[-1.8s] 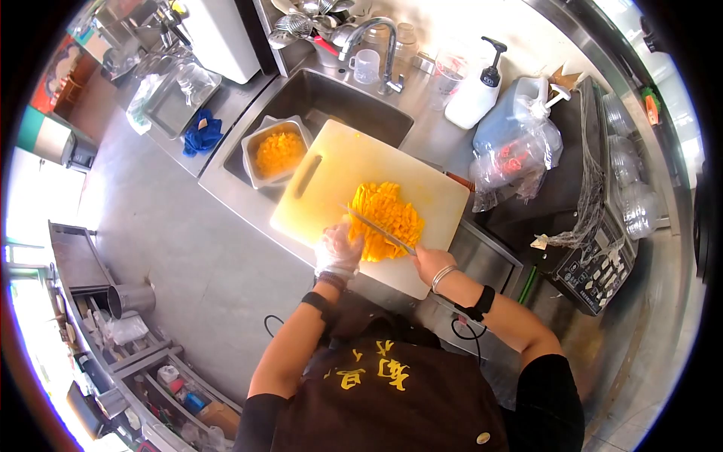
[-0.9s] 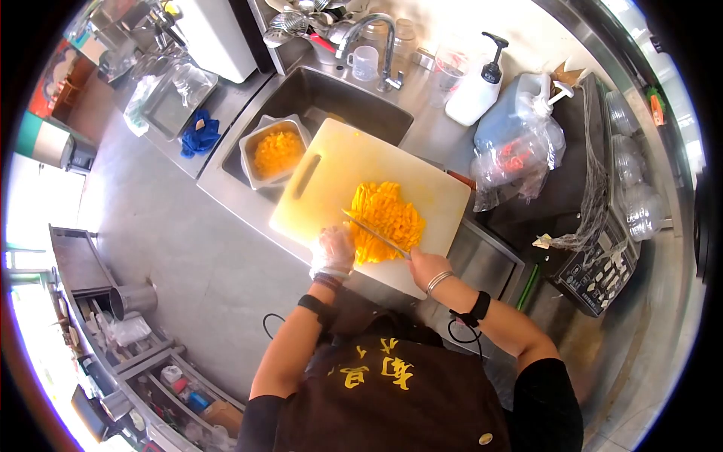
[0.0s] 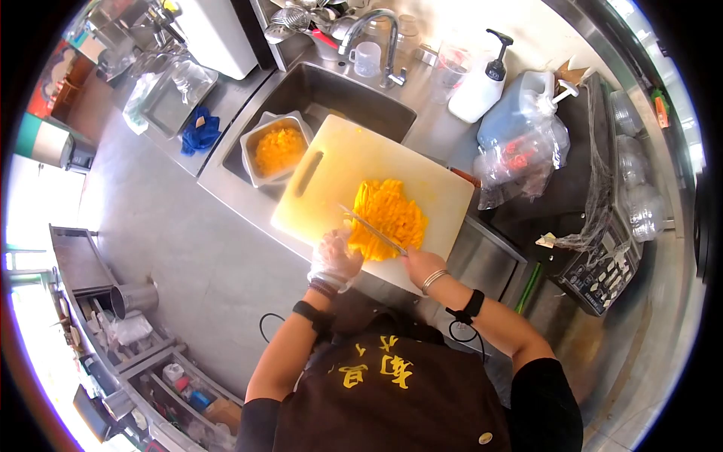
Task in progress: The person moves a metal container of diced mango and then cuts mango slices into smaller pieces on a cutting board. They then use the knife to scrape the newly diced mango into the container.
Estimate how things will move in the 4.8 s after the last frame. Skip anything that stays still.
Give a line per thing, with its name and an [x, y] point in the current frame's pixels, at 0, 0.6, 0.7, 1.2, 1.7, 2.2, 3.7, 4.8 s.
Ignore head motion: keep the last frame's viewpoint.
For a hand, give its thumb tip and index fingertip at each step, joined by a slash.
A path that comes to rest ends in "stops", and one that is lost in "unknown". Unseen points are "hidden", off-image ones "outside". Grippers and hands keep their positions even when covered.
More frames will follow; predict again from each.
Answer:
kitchen knife: [381, 235] [376, 237] [378, 241] [370, 237] [368, 245] [366, 250] [382, 220] [452, 238]
left hand: [358, 243]/[348, 230] [365, 255]/[355, 238] [363, 255]/[353, 241] [363, 251]/[355, 237] [360, 250]/[350, 240] [351, 252]/[345, 243] [353, 239]/[352, 231] [297, 183]/[285, 189]
right hand: [403, 256]/[411, 252] [401, 258]/[406, 256] [401, 263]/[409, 261] [394, 258]/[401, 255] [390, 262]/[396, 260] [387, 266]/[392, 263] [408, 245]/[410, 249] [449, 267]/[446, 271]

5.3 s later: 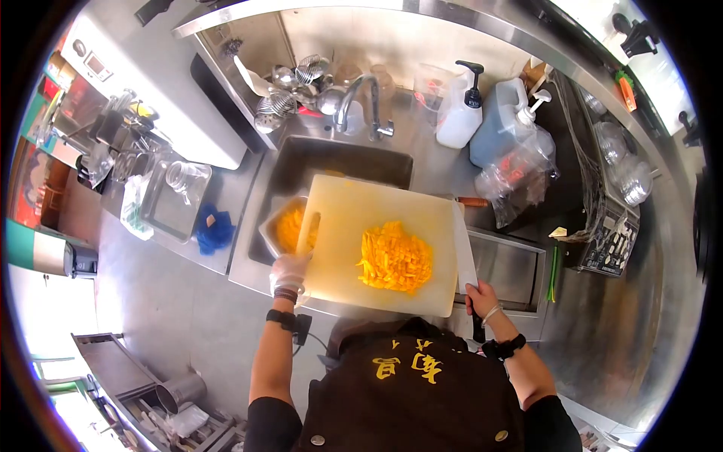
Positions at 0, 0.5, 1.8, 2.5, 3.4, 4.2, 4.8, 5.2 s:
kitchen knife: [465, 259] [451, 267] [346, 249] [361, 236] [316, 239] [334, 253] [317, 224] [342, 232]
pile of cut mango: [395, 258] [395, 258] [326, 231] [318, 234] [310, 234] [306, 232] [290, 226] [283, 219]
left hand: [308, 253]/[296, 260] [287, 236]/[283, 239] [333, 246]/[331, 236] [309, 256]/[293, 232] [292, 231]/[277, 223] [321, 246]/[294, 233] [276, 236]/[272, 228] [296, 239]/[288, 237]
right hand: [467, 282]/[465, 286] [454, 287]/[458, 290] [359, 271]/[363, 264] [382, 265]/[386, 261] [338, 259]/[340, 252] [350, 274]/[357, 272] [338, 247]/[343, 245] [362, 256]/[367, 255]

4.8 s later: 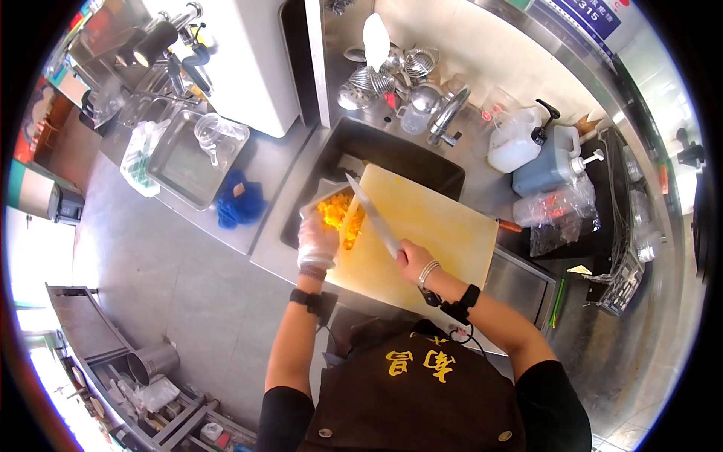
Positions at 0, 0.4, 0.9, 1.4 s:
kitchen knife: [378, 220] [400, 234] [410, 239] [407, 239]
left hand: [327, 225]/[323, 214] [348, 232]/[339, 227] [346, 221]/[335, 217] [357, 227]/[341, 225]
right hand: [399, 249]/[402, 247] [418, 262]/[421, 261] [429, 271]/[430, 271] [426, 271]/[429, 272]

